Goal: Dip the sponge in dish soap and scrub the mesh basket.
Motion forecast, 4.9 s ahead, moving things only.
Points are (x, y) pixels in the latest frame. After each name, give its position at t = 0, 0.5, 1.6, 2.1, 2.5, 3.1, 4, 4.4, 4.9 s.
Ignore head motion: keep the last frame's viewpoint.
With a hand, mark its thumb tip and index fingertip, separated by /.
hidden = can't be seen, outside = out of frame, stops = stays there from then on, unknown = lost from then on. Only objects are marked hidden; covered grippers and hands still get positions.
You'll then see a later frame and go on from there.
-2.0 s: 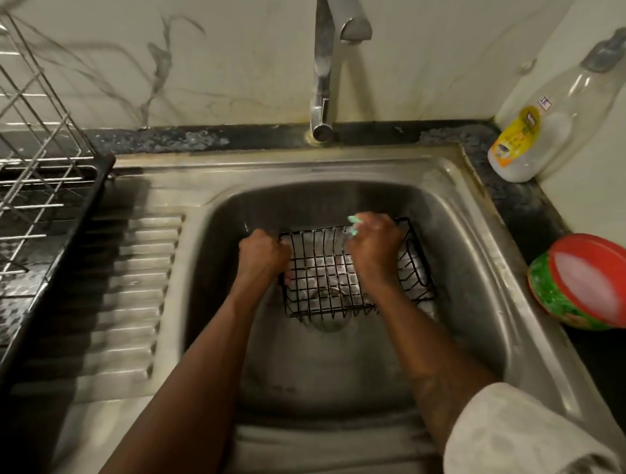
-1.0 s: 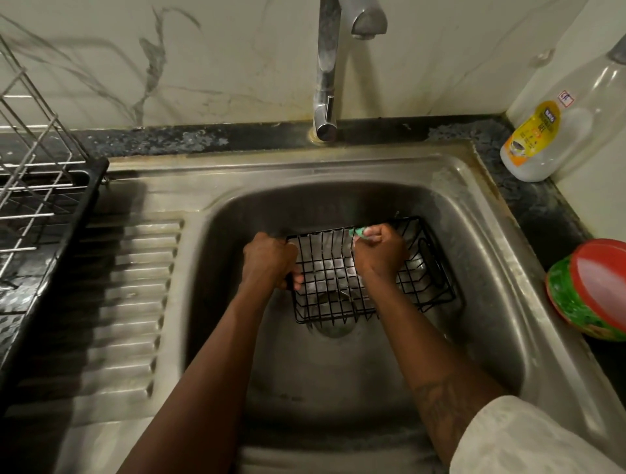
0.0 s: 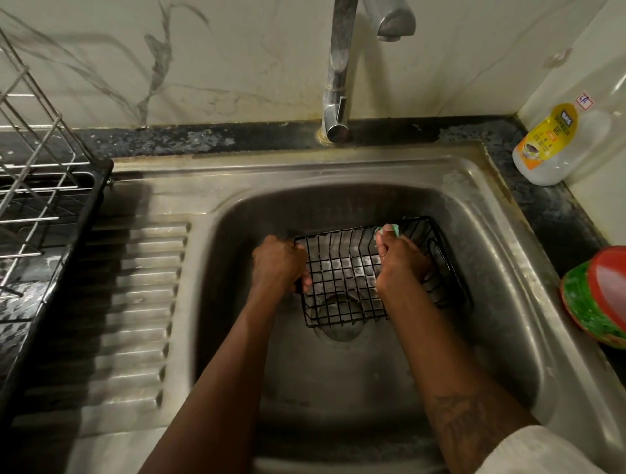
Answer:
black wire mesh basket: (377, 273) (370, 273) (366, 300) (368, 304) (370, 303) (372, 300) (370, 299) (368, 297) (369, 304)
small soapy green sponge: (390, 231) (403, 222) (316, 230) (328, 230) (306, 237) (339, 238) (320, 245) (318, 237) (350, 220)
left hand: (296, 245)/(300, 259) (299, 254)/(298, 227) (314, 250)/(313, 245) (313, 264)/(306, 237) (316, 265)/(303, 235) (321, 264)/(315, 241) (313, 268)/(310, 237) (310, 261)/(305, 235) (308, 257)/(306, 237)
right hand: (380, 230)/(385, 234) (394, 225)/(400, 225) (320, 230)/(316, 220) (339, 231)/(336, 216) (316, 237)/(310, 231) (333, 242)/(332, 239) (325, 250)/(323, 245) (319, 243)/(322, 235) (346, 225)/(350, 214)

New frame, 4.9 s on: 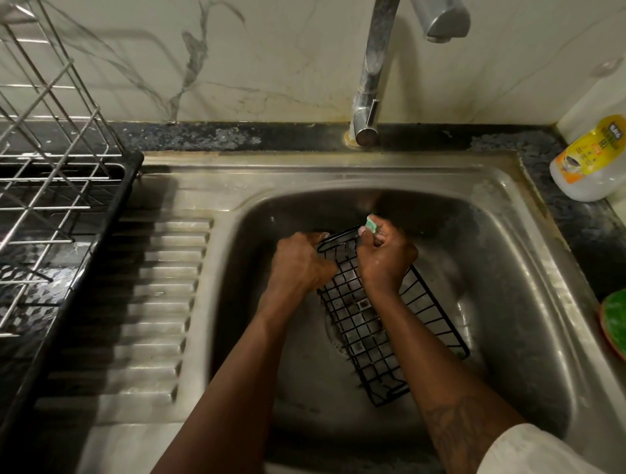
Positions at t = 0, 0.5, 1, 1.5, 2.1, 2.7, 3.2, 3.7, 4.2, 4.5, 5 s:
black wire mesh basket: (387, 314) (402, 306) (400, 304) (382, 278) (382, 282) (379, 283) (377, 282) (380, 283) stops
small soapy green sponge: (372, 226) (357, 253) (358, 230) (304, 244) (372, 231) (392, 230) (341, 236) (328, 244) (392, 242) (332, 250) (404, 246)
left hand: (327, 261)/(325, 240) (323, 253)/(323, 262) (322, 258)/(308, 269) (305, 266)/(304, 276) (307, 263)/(314, 246) (298, 256)/(304, 257) (295, 258)/(304, 264) (299, 259)/(306, 262) stops
right hand: (367, 231)/(372, 219) (358, 252)/(357, 247) (359, 234)/(358, 221) (303, 249)/(299, 236) (379, 234)/(375, 219) (397, 240)/(394, 224) (358, 243)/(350, 230) (342, 253)/(331, 241) (384, 251)/(389, 243) (331, 257)/(330, 255) (398, 254)/(401, 249)

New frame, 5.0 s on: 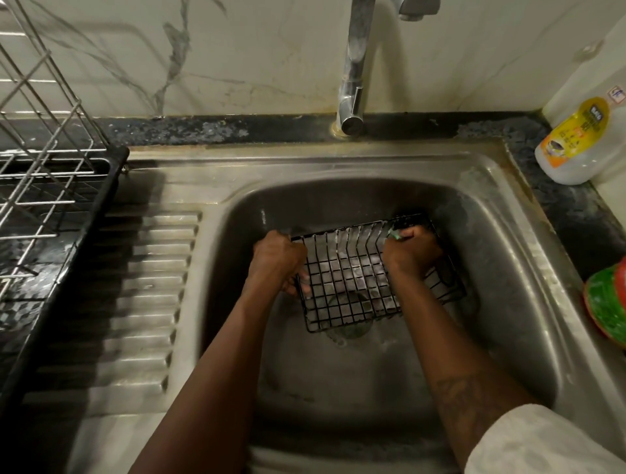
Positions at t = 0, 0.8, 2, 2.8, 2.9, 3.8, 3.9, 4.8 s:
black wire mesh basket: (374, 273) (381, 271) (366, 278) (355, 305) (357, 304) (383, 302) stops
small soapy green sponge: (394, 236) (316, 241) (410, 214) (354, 219) (342, 226) (380, 214) (348, 222) (363, 227)
left hand: (293, 253)/(299, 256) (300, 245)/(304, 257) (299, 236)/(305, 241) (324, 249)/(322, 257) (325, 251)/(317, 261) (320, 257)/(319, 227) (322, 258)/(325, 228) (320, 258)/(316, 230)
right hand: (389, 244)/(392, 238) (306, 248)/(315, 244) (408, 222)/(415, 202) (353, 222)/(357, 209) (339, 225)/(339, 213) (379, 217)/(379, 207) (349, 221)/(345, 215) (362, 232)/(365, 226)

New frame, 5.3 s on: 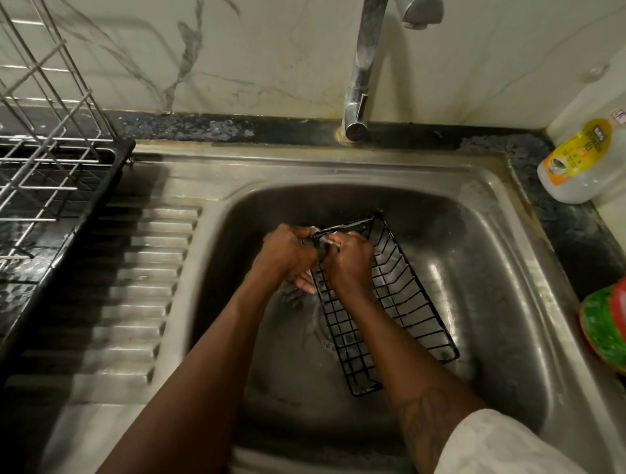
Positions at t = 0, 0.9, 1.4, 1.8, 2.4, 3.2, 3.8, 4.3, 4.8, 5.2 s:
black wire mesh basket: (379, 305) (383, 306) (378, 301) (377, 301) (379, 302) (382, 301) (376, 296) (378, 287) (378, 279) (378, 277)
small soapy green sponge: (329, 240) (371, 243) (325, 242) (322, 240) (332, 244) (339, 230) (323, 248) (329, 238) (355, 225) (332, 231)
left hand: (319, 259)/(322, 235) (319, 265)/(319, 235) (320, 257)/(311, 230) (317, 252)/(313, 232) (320, 250)/(314, 230) (323, 229)/(301, 246) (314, 250)/(306, 257) (308, 252)/(302, 256) stops
right hand: (334, 243)/(326, 242) (367, 251)/(369, 245) (320, 250)/(321, 242) (315, 245)/(319, 241) (323, 248)/(327, 242) (338, 230)/(342, 223) (318, 251)/(319, 248) (325, 234)/(322, 230) (360, 231)/(361, 215) (336, 239)/(329, 238)

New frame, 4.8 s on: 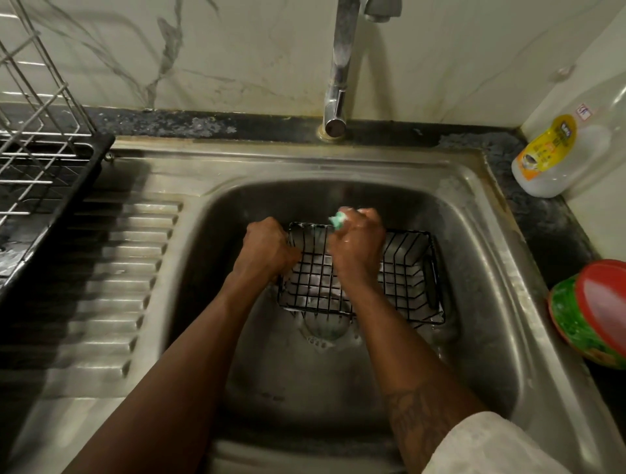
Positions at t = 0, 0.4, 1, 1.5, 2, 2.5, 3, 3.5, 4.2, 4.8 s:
black wire mesh basket: (360, 274) (360, 272) (357, 265) (355, 267) (357, 266) (353, 268) (355, 269) (337, 268) stops
small soapy green sponge: (337, 221) (314, 227) (363, 226) (390, 219) (330, 223) (280, 243) (279, 292) (400, 224) (413, 264) (398, 296)
left hand: (288, 251)/(286, 253) (287, 249)/(284, 251) (287, 249)/(282, 249) (285, 247)/(281, 250) (286, 243)/(285, 249) (251, 205)/(287, 234) (283, 243)/(285, 239) (268, 238)/(268, 242) (263, 227)/(264, 229) (294, 266)/(291, 255)
right hand: (342, 227)/(343, 211) (319, 235)/(312, 234) (368, 235)/(368, 215) (385, 228)/(388, 217) (333, 232)/(333, 214) (277, 250)/(275, 247) (285, 300)/(276, 290) (404, 239)/(398, 230) (413, 269)/(427, 261) (400, 308)/(397, 300)

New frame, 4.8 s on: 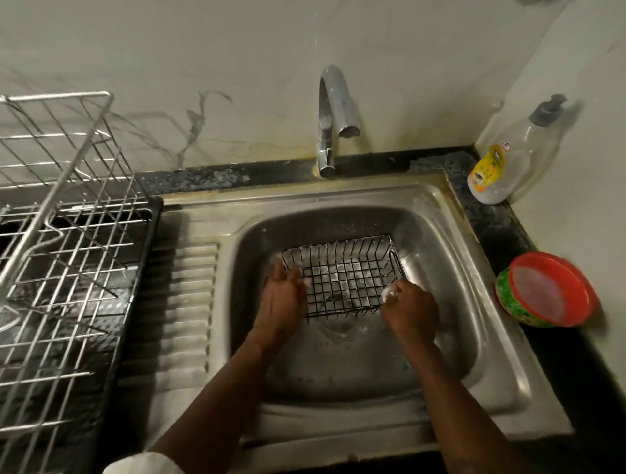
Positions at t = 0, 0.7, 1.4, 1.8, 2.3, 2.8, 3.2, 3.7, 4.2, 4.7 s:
black wire mesh basket: (341, 277) (349, 271) (347, 261) (353, 268) (366, 273) (366, 273) (353, 274) (348, 268) stops
small soapy green sponge: (389, 292) (389, 269) (370, 244) (387, 240) (536, 262) (527, 277) (387, 241) (354, 243) (313, 254) (314, 254)
left hand: (308, 279)/(304, 270) (306, 290)/(310, 294) (334, 251)/(339, 247) (351, 254)/(358, 236) (520, 275)/(521, 265) (468, 275)/(472, 261) (291, 263)/(292, 248) (296, 266)/(291, 279) stops
right hand: (391, 301)/(389, 295) (391, 273)/(387, 263) (373, 245)/(369, 236) (390, 243)/(387, 233) (537, 266)/(544, 266) (532, 284)/(541, 278) (383, 243)/(385, 237) (364, 251)/(362, 250) (322, 257)/(322, 262) (326, 266)/(321, 262)

